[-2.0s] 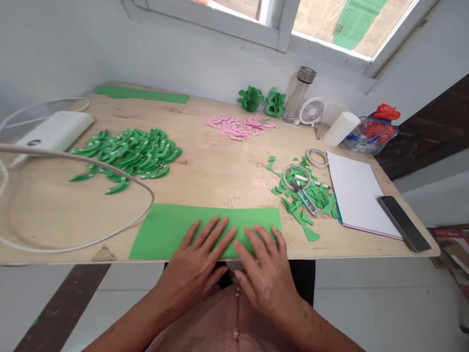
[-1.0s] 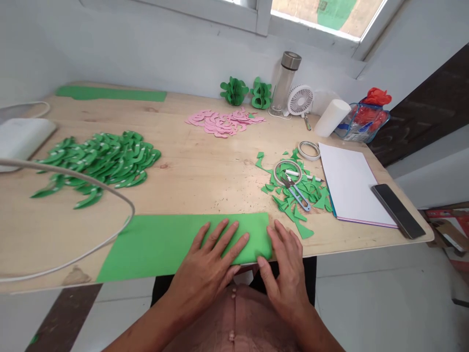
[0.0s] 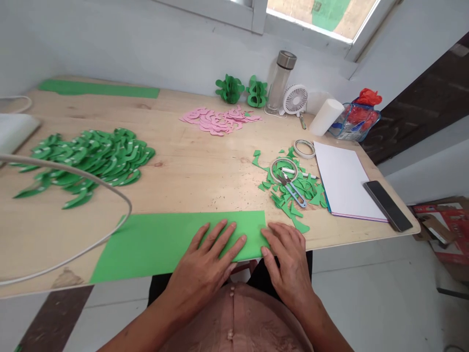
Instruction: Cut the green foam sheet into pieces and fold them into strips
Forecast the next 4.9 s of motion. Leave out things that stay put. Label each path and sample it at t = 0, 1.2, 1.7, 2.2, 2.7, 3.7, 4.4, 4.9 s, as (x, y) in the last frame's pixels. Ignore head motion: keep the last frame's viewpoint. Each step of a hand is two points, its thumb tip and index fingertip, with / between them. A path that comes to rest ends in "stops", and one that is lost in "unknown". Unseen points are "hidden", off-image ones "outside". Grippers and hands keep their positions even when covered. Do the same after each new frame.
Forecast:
left hand: (236, 262)/(245, 241) (236, 262)/(246, 243) (237, 262)/(246, 241) (237, 261)/(246, 241) (235, 269)/(246, 242) (232, 261)/(243, 242) (225, 254)/(236, 240) (223, 255)/(237, 244)
right hand: (267, 249)/(261, 233) (252, 251)/(255, 226) unknown

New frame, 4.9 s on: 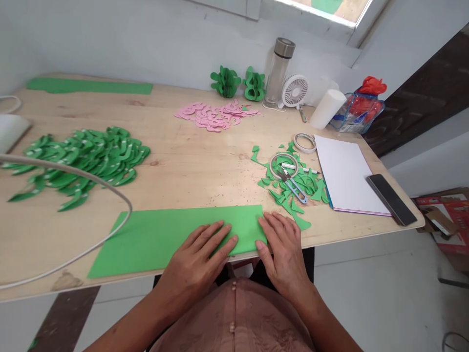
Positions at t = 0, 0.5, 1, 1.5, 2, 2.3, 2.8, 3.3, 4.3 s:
left hand: (223, 254)/(237, 243) (225, 257)/(237, 243) (231, 270)/(237, 244) (229, 267)/(236, 245) (227, 268)/(236, 246) (226, 268)/(237, 245) (224, 269)/(238, 245) (232, 272)/(248, 249) (183, 285)/(195, 258)
right hand: (260, 242)/(258, 220) (260, 242)/(258, 222) (237, 266)/(234, 240) (245, 254)/(244, 229) (231, 279)/(232, 245) (237, 286)/(234, 255) (265, 280)/(261, 253) (256, 277)/(249, 253) (201, 299)/(199, 264)

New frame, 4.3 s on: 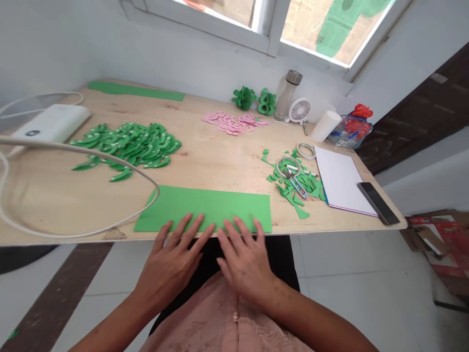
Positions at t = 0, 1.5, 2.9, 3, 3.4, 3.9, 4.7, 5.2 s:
wide green foam sheet: (207, 210) (211, 227) (212, 223) (210, 227) (211, 220) (227, 216) (234, 218) (234, 220)
left hand: (203, 250)/(216, 228) (199, 243)/(211, 238) (190, 242)/(189, 246) (193, 240)/(190, 246) (193, 234)/(179, 234) (208, 202)/(211, 202) (215, 200)/(221, 204) (215, 199)/(219, 210)
right hand: (220, 259)/(219, 231) (266, 266)/(254, 267) (230, 224)/(225, 209) (229, 225)/(223, 207) (238, 213)/(248, 187) (239, 202)/(236, 206) (249, 201)/(245, 201) (249, 203)/(246, 204)

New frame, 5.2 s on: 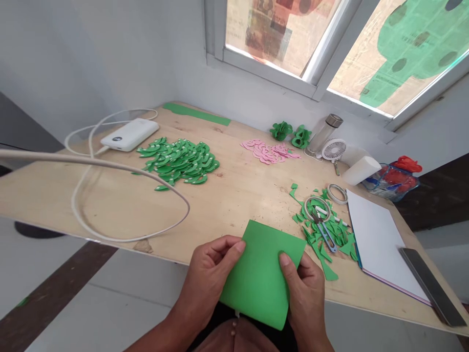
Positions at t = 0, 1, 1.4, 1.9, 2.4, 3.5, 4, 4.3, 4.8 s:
wide green foam sheet: (262, 273) (259, 288) (263, 275) (266, 274) (269, 275) (262, 270) (257, 266) (260, 276) (258, 279)
left hand: (249, 245)/(248, 254) (257, 257)/(260, 269) (241, 269)/(245, 250) (233, 271)/(225, 284) (227, 272)/(224, 274) (228, 261)/(222, 265) (218, 262)/(214, 264) (214, 266)/(212, 269) (211, 268)/(212, 277)
right hand: (281, 255)/(275, 251) (267, 244)/(267, 251) (282, 236)/(281, 244) (292, 239)/(291, 250) (296, 239)/(294, 247) (286, 234)/(286, 241) (286, 236)/(286, 238) (287, 238)/(286, 241) (282, 237)/(281, 244)

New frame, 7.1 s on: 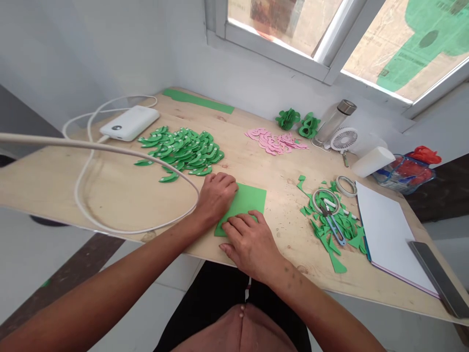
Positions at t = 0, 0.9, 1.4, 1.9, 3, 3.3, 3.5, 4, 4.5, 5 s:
left hand: (235, 190)/(237, 192) (233, 208)/(240, 197) (234, 209)/(240, 197) (232, 208)/(239, 197) (236, 207)/(239, 196) (236, 208)/(240, 196) (236, 208)/(240, 197) (235, 208)/(241, 197) (235, 208)/(240, 197) (230, 243)/(238, 222)
right hand: (221, 245)/(222, 233) (217, 256)/(217, 233) (212, 266)/(215, 239) (211, 265)/(213, 239) (214, 263)/(213, 238) (225, 265)/(224, 243) (239, 267)/(238, 246) (233, 279)/(238, 247) (268, 266)/(269, 243) (250, 243)/(247, 234)

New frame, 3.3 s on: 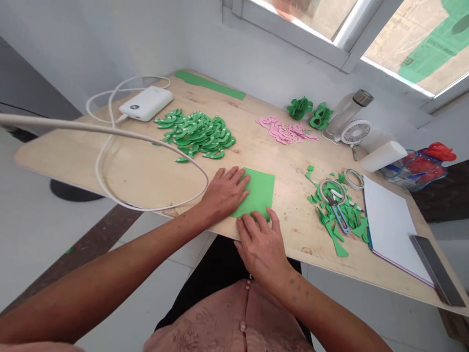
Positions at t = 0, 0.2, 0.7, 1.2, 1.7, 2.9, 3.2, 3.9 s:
wide green foam sheet: (252, 195) (252, 194) (252, 195) (253, 196) (253, 196) (255, 212) stops
left hand: (246, 191)/(250, 181) (246, 191)/(250, 181) (246, 191)/(251, 181) (246, 191)/(250, 182) (242, 222)/(248, 204) (234, 214)/(233, 216) (234, 208)/(236, 200) (250, 238)/(256, 217)
right hand: (237, 240)/(236, 221) (249, 243)/(249, 225) (245, 251)/(249, 224) (276, 244)/(277, 224) (259, 223)/(257, 215) (273, 223)/(271, 232) (273, 222)/(270, 227) (273, 222)/(280, 204)

